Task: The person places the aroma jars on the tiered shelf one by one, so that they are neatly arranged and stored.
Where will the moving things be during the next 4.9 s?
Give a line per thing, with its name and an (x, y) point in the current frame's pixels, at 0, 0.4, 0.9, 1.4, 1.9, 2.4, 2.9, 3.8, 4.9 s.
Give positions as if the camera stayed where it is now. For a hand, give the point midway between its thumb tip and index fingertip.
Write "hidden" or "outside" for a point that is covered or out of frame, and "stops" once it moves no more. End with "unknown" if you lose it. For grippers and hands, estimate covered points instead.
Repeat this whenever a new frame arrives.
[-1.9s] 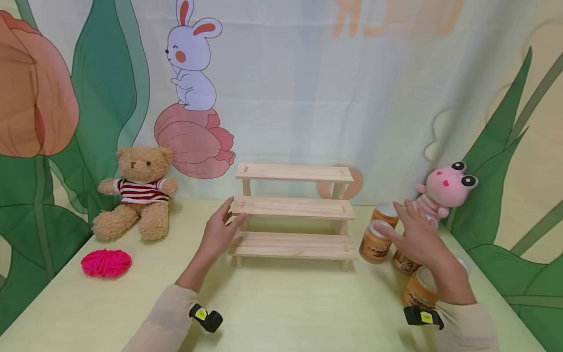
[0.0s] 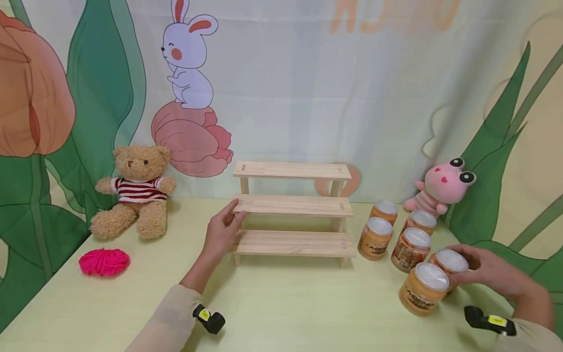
orange aroma jar with white lid: (447, 269) (460, 255) (433, 233) (380, 228) (341, 225) (306, 209) (288, 184) (274, 162) (264, 153)
right hand: (432, 254) (446, 238) (424, 215) (372, 212) (334, 210) (301, 195) (285, 171) (269, 153) (269, 144)

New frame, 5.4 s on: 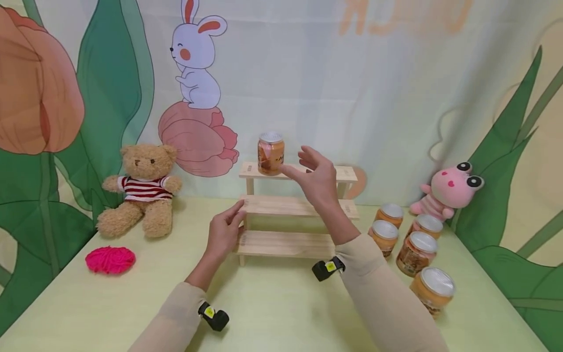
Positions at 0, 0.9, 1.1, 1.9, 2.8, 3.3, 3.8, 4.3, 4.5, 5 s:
orange aroma jar with white lid: (433, 290) (433, 290) (433, 290) (433, 290) (426, 293) (417, 287) (407, 283) (399, 283) (400, 274) (380, 240)
right hand: (292, 157) (384, 185) (404, 191) (427, 238) (414, 273) (406, 271) (395, 270) (388, 268) (388, 259) (375, 228)

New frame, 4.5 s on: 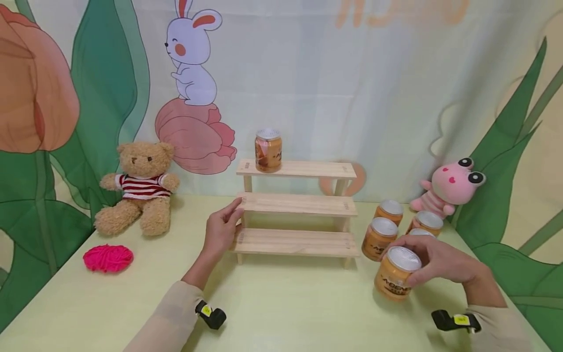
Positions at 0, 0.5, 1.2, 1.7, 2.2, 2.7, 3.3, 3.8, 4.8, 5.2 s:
orange aroma jar with white lid: (398, 273) (378, 238) (347, 211) (332, 188) (330, 160) (329, 154) stops
right hand: (387, 257) (374, 226) (345, 199) (332, 174) (325, 148) (327, 145) (322, 141) (339, 142) (401, 188) (426, 202)

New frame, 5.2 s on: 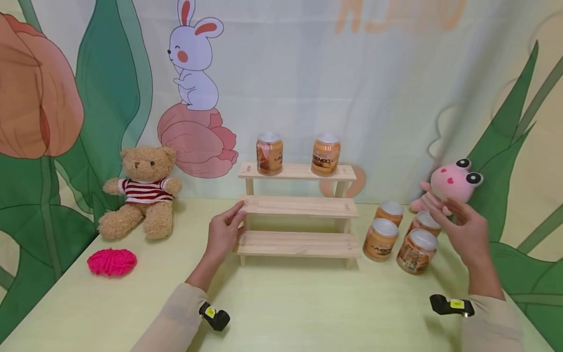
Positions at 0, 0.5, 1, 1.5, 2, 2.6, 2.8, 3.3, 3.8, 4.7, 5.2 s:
orange aroma jar with white lid: (425, 225) (425, 225) (426, 224) (426, 224) (433, 222) (441, 212) (438, 207) (403, 202) (366, 208) (302, 202) (287, 201)
right hand: (425, 202) (424, 216) (419, 218) (417, 216) (424, 212) (435, 199) (432, 194) (397, 191) (364, 194) (299, 190) (282, 189)

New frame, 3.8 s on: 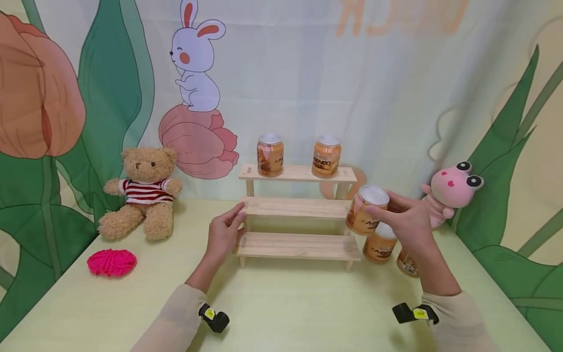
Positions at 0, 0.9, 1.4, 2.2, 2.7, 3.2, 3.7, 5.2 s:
orange aroma jar with white lid: (367, 210) (303, 204) (287, 202) (277, 194) (273, 192) stops
right hand: (365, 196) (299, 191) (283, 190) (274, 184) (270, 181) (273, 179) (302, 189) (398, 225)

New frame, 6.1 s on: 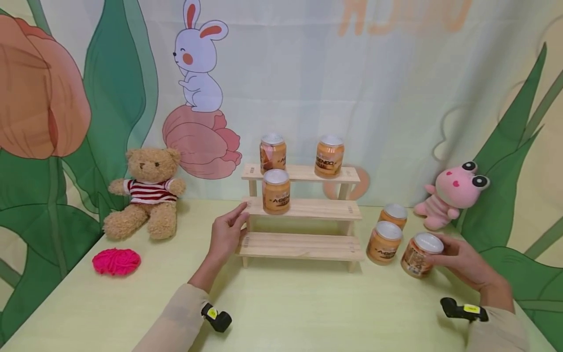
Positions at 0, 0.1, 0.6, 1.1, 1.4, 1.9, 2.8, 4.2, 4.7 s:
orange aroma jar with white lid: (421, 254) (421, 254) (432, 248) (426, 242) (414, 236) (383, 237) (337, 241) (331, 200) (328, 197)
right hand: (412, 241) (413, 241) (423, 234) (419, 224) (407, 221) (377, 221) (333, 225) (326, 187) (324, 185)

